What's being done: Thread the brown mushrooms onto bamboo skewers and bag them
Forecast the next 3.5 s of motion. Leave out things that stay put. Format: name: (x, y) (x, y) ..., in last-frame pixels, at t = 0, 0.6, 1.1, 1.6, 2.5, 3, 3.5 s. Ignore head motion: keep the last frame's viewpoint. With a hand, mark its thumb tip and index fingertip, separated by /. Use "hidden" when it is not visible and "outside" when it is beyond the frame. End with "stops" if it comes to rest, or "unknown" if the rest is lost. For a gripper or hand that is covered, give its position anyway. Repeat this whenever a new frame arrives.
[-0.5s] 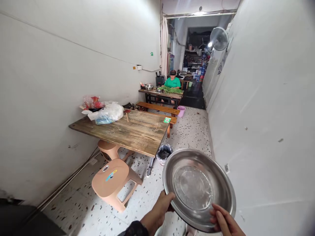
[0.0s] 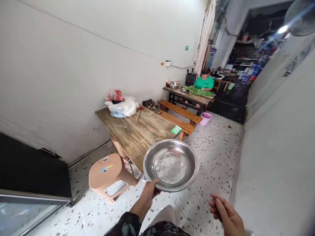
round stainless steel basin: (171, 165) (158, 132) (152, 126) stops
left hand: (159, 180)/(157, 181) (161, 133)/(159, 134) (164, 126)/(164, 126) (169, 119)/(168, 121) (165, 114)/(164, 117) (167, 110)/(166, 113) (153, 104)/(154, 106)
right hand: (215, 198)/(209, 195) (198, 123)/(196, 128) (191, 107)/(189, 112) (182, 103)/(182, 107) (164, 102)/(165, 107) (164, 102)/(165, 107) (142, 97)/(141, 99)

